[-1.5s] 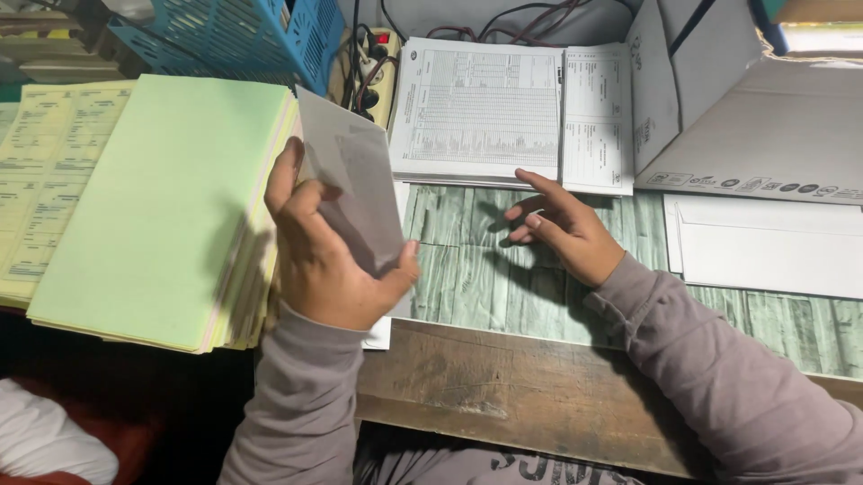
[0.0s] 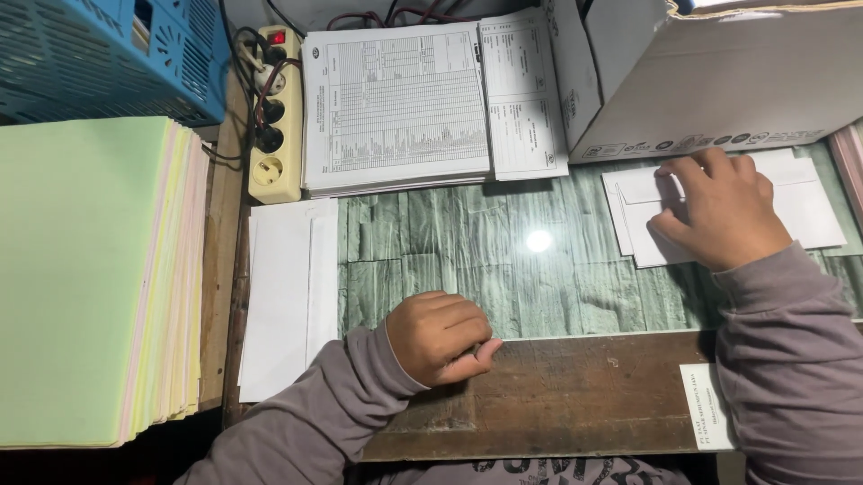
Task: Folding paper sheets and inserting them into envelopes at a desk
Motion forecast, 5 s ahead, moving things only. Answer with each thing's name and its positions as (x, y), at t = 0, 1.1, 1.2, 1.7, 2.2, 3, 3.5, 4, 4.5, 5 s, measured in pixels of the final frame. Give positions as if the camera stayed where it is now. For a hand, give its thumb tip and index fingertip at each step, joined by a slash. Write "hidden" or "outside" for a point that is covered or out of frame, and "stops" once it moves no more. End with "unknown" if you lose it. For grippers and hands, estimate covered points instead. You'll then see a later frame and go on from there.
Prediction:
white envelope: (728, 213) (662, 244) (594, 272) (523, 246) (510, 229) (516, 220) (515, 221) (509, 221) (507, 232) (497, 288)
left hand: (498, 337)/(478, 342) (513, 384)/(492, 265) (507, 402)/(510, 279) (498, 328)/(491, 310) (487, 308)/(473, 272) (496, 301)/(477, 261) (491, 301)/(475, 262) (490, 303)/(475, 258) (487, 290)/(468, 251) (487, 290)/(460, 241)
right hand: (659, 214)/(665, 172) (735, 245)/(778, 257) (634, 275)/(674, 255) (521, 281)/(574, 196) (534, 244)/(555, 151) (549, 219)/(539, 149) (550, 218)/(532, 154) (545, 223)/(531, 151) (534, 254)/(550, 148) (504, 303)/(517, 228)

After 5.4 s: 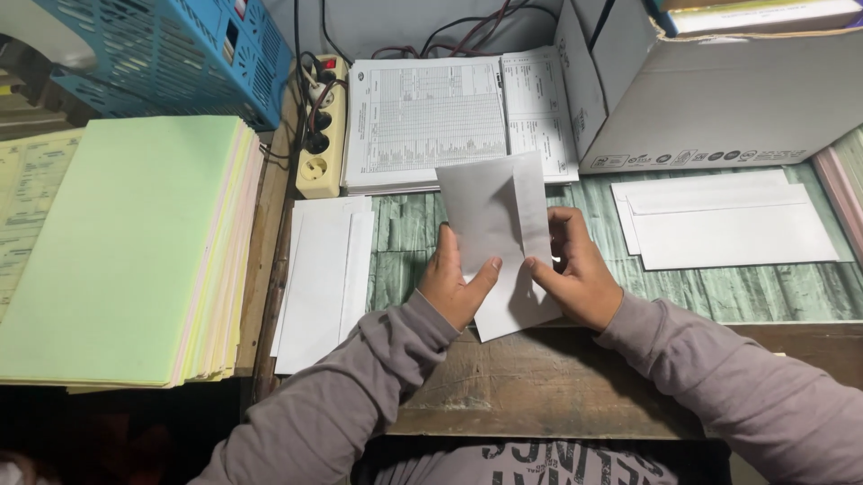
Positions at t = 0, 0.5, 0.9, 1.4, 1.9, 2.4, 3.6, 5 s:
white envelope: (499, 247) (493, 232) (480, 221) (472, 245) (469, 244) (449, 236) (441, 241) (334, 281)
folded white paper sheet: hidden hidden hidden hidden hidden (500, 221) (538, 106) (546, 110)
left hand: (502, 262)/(470, 228) (485, 241)/(471, 216) (448, 236)/(426, 195) (506, 270)/(402, 179) (488, 265)/(402, 178) (483, 258)/(401, 182) (467, 252)/(398, 184) (376, 284)/(326, 244)
right hand: (523, 258)/(534, 220) (492, 265)/(505, 223) (530, 241)/(529, 204) (509, 284)/(505, 255) (526, 251)/(517, 235) (520, 239)/(527, 241) (508, 152)/(503, 113) (508, 220)/(486, 181)

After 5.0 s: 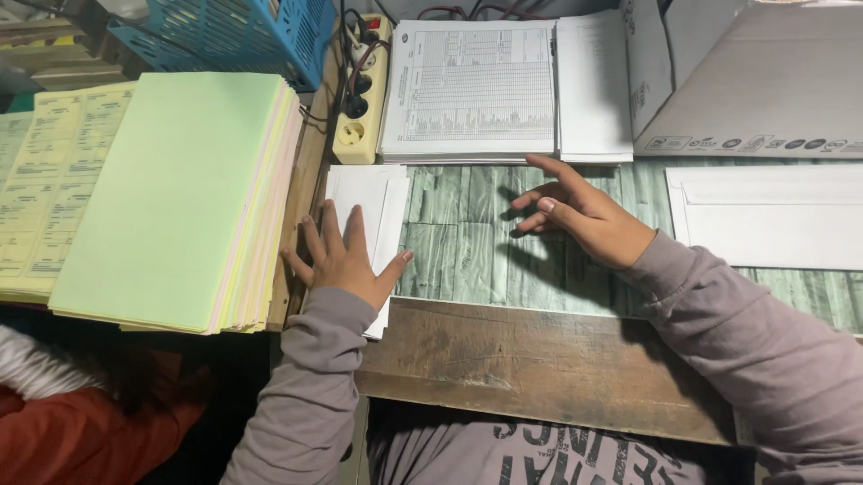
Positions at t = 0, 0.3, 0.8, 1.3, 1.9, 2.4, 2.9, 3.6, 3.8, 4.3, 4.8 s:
white envelope: (782, 226) (782, 226) (797, 227) (783, 241) (587, 226) (582, 219) (560, 243) (555, 234) (545, 231) (495, 228) (501, 234)
folded printed form: hidden hidden hidden hidden hidden hidden hidden hidden (582, 216) (636, 137) (591, 84)
left hand: (403, 255)/(356, 212) (403, 243)/(359, 190) (556, 276)/(587, 261) (543, 270)/(570, 248) (574, 238)/(558, 258) (554, 212)/(540, 215) (584, 275)/(475, 157) (574, 269)/(493, 148) (565, 260)/(486, 154) (531, 239)/(462, 154) (525, 245)/(479, 167)
right hand: (545, 201)/(525, 158) (575, 270)/(564, 243) (779, 227)/(753, 176) (769, 227)/(786, 203) (642, 240)/(644, 206) (623, 238)/(647, 172) (581, 276)/(589, 251) (574, 257)/(577, 238) (579, 250)/(587, 253) (672, 158)/(695, 140) (611, 109)/(599, 87)

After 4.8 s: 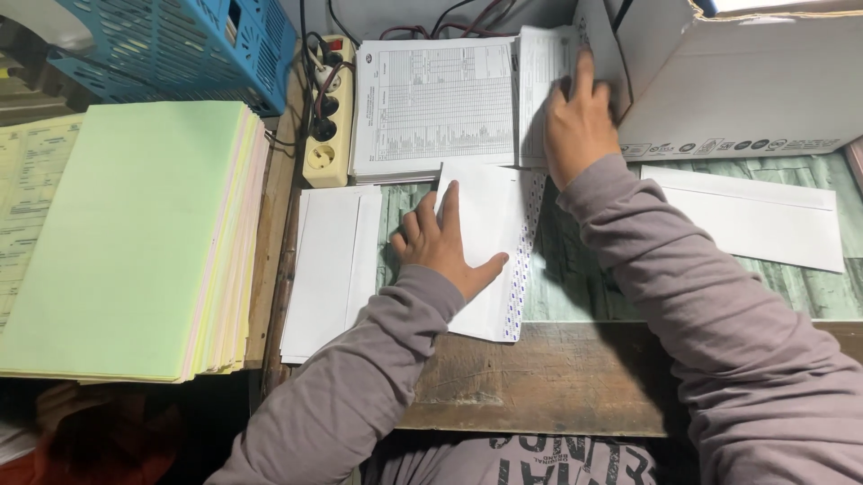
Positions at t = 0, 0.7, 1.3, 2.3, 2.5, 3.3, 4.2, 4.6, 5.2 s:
white envelope: (483, 251) (471, 226) (455, 232) (336, 274) stops
white envelope: (742, 220) (742, 220) (742, 220) (742, 220) (742, 220) (745, 237) (729, 239) (729, 238) (722, 241)
left hand: (506, 258)/(454, 184) (484, 233)/(430, 175) (504, 249)/(437, 209) (384, 269)/(342, 252) (463, 292)/(430, 235) (552, 322)/(549, 304) (548, 317)/(546, 302) stops
right hand: (576, 120)/(563, 100) (561, 107)/(570, 106) (510, 226)/(471, 221) (640, 246)/(636, 231) (725, 205)/(721, 176) (718, 246)/(737, 207) (741, 220)/(737, 195) (737, 223)/(741, 215) (691, 241)/(719, 209)

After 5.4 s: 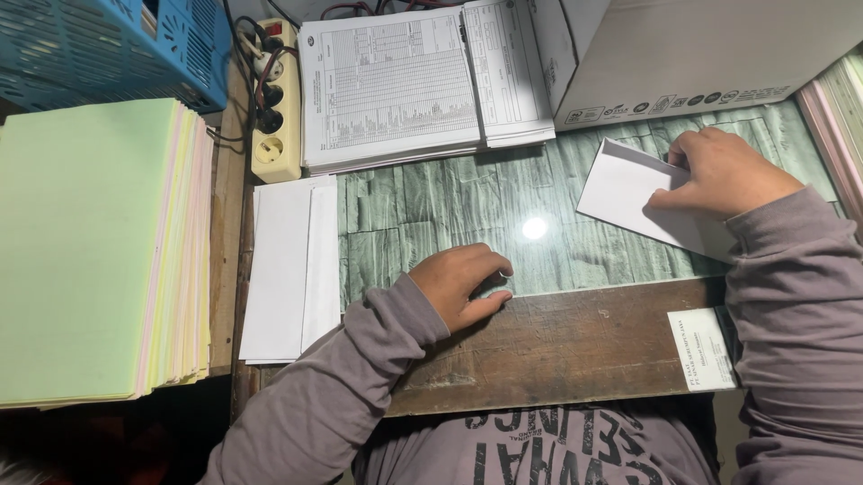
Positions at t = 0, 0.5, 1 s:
white envelope: (674, 202) (652, 193) (528, 210)
left hand: (507, 294)/(508, 276) (509, 288)/(512, 263) (462, 220)/(449, 182)
right hand: (650, 204)/(674, 170) (676, 149)/(681, 163) (576, 199)/(589, 162)

